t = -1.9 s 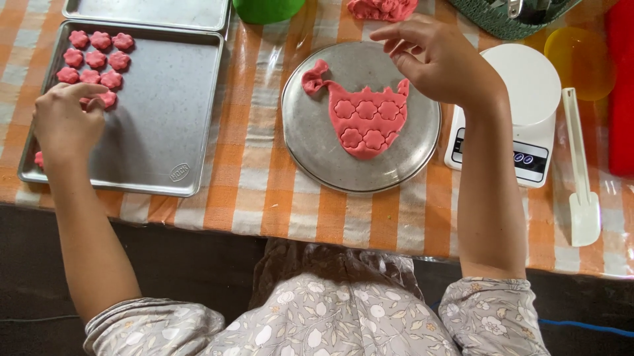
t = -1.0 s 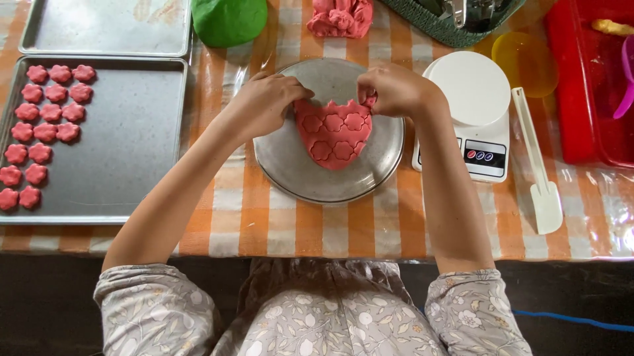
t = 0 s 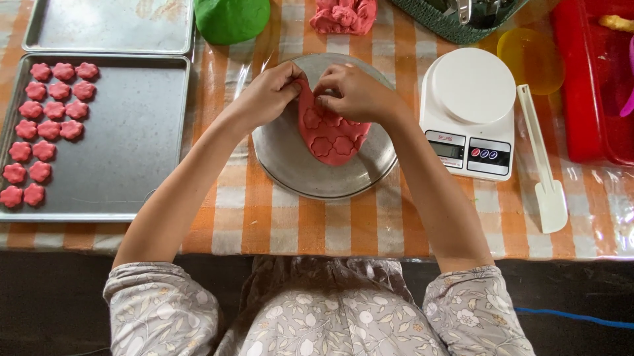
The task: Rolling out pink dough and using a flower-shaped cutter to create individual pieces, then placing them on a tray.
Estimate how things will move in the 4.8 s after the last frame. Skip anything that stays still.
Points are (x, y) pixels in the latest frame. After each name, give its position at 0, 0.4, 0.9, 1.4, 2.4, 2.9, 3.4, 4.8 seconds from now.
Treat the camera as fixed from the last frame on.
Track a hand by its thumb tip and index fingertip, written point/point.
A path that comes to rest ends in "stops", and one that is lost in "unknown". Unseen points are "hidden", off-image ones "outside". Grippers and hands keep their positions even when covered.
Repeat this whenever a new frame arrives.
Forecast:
left hand: (297, 85)/(305, 91) (305, 98)/(308, 91) (303, 105)/(304, 97) (291, 97)/(305, 78) (286, 130)/(289, 117) (278, 137)/(287, 125) (292, 164)/(284, 131) (293, 162)/(288, 125)
right hand: (321, 98)/(314, 100) (325, 89)/(317, 96) (326, 91)/(315, 94) (349, 84)/(320, 85) (356, 87)/(330, 88) (341, 100)/(330, 100) (361, 91)/(332, 101) (385, 73)/(358, 75)

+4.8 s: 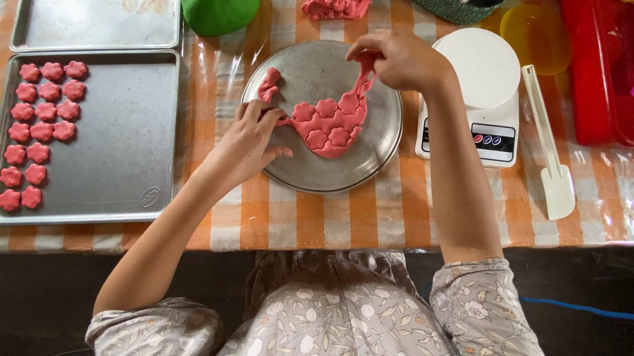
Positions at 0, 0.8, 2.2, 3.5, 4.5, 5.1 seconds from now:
pink dough sheet with flower cuts: (330, 124) (333, 122) (338, 127) (335, 127) (333, 106) (331, 106)
round metal plate: (322, 117) (322, 117) (322, 117) (322, 117) (326, 101) (323, 107)
left hand: (290, 156)/(283, 118) (298, 143)/(291, 104) (323, 106)/(337, 101) (333, 111)/(344, 90) (306, 85)/(324, 66) (307, 94)/(304, 93)
right hand: (381, 60)/(354, 63) (374, 121)/(355, 85) (362, 117)/(360, 90) (364, 116)/(359, 94) (372, 79)/(351, 71) (370, 86)/(346, 78)

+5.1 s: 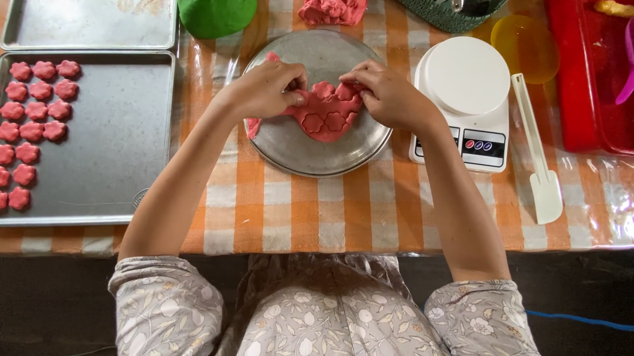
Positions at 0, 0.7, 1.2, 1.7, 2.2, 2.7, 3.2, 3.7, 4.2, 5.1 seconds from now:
pink dough sheet with flower cuts: (326, 109) (327, 108) (323, 113) (325, 117) (325, 117) (326, 106) (336, 103) (316, 121) (311, 134) (363, 97)
round metal plate: (317, 104) (317, 104) (317, 104) (317, 104) (317, 104) (317, 104) (317, 104) (317, 104) (317, 104) (310, 128)
left hand: (302, 97)/(299, 96) (299, 82)/(314, 72) (298, 110)/(302, 90) (314, 117)/(311, 101) (309, 102)/(326, 89) (317, 105)/(323, 96) (311, 115)/(322, 95) (308, 126)/(310, 105) (272, 122)/(278, 115) (297, 211)/(282, 131)
right hand: (365, 90)/(341, 81) (364, 93)/(338, 80) (347, 110)/(342, 98) (342, 111)/(335, 106) (348, 110)/(337, 102) (348, 117)/(339, 108) (347, 125)/(340, 108) (307, 131)/(290, 100) (310, 133)/(298, 133) (346, 87)/(337, 65)

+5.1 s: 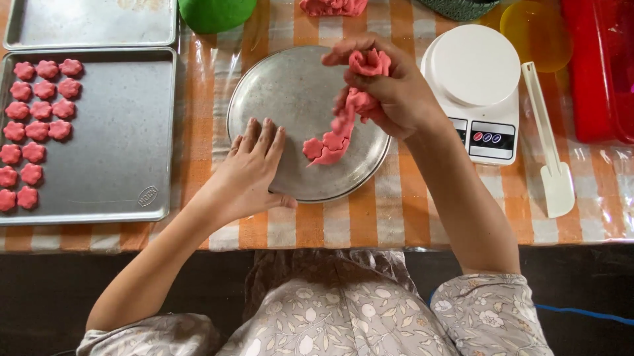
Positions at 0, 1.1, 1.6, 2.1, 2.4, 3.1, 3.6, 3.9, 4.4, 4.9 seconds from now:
pink dough sheet with flower cuts: (363, 91) (345, 141) (348, 142) (358, 137) (361, 137) (367, 147) (363, 126) (363, 130) hidden hidden
round metal plate: (310, 124) (316, 105) stops
left hand: (299, 208)/(282, 128) (306, 186)/(288, 112) (305, 185)/(288, 111) (306, 185)/(288, 112) (307, 186)/(288, 112) (305, 185)/(288, 111) (306, 185)/(288, 110) (303, 184)/(289, 110) (305, 171)/(286, 103) (304, 146)/(294, 103)
right hand: (344, 81)/(335, 58) (335, 149)/(324, 148) (346, 144)/(332, 143) (343, 133)/(344, 131) (348, 150)/(352, 130) (359, 161)/(367, 158) (355, 127)/(348, 106) (357, 131)/(351, 118) outside unknown

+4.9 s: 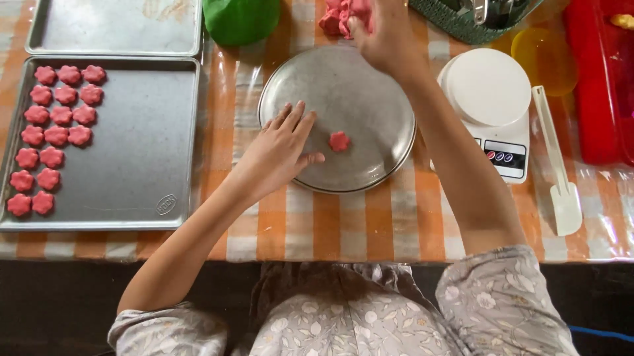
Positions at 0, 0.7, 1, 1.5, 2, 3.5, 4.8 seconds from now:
pink flower-shaped dough piece: (340, 141) (343, 138) (340, 141) (77, 148) stops
left hand: (323, 158)/(313, 115) (341, 134)/(346, 137) (338, 138)/(351, 132) (77, 143)/(70, 131) (65, 145)/(68, 135) (72, 142)/(60, 146) (10, 150)/(13, 139)

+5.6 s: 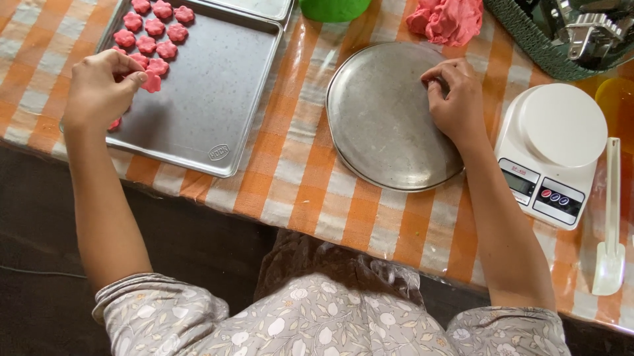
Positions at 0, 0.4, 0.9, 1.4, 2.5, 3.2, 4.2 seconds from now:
lump of pink dough scraps: (445, 19) (445, 19) (445, 19) (445, 19) outside (418, 13) (420, 13)
left hand: (142, 75)/(141, 74) (140, 71)/(138, 70) (145, 82)/(141, 80) (141, 71)/(143, 66) (464, 8)/outside outside (438, 58)/outside
right hand: (435, 83)/(422, 81) (435, 83)/(422, 80) (434, 83)/(422, 80) (435, 83)/(423, 80) (422, 94)/(416, 81) (425, 85)/(418, 78) (593, 176)/(614, 185)

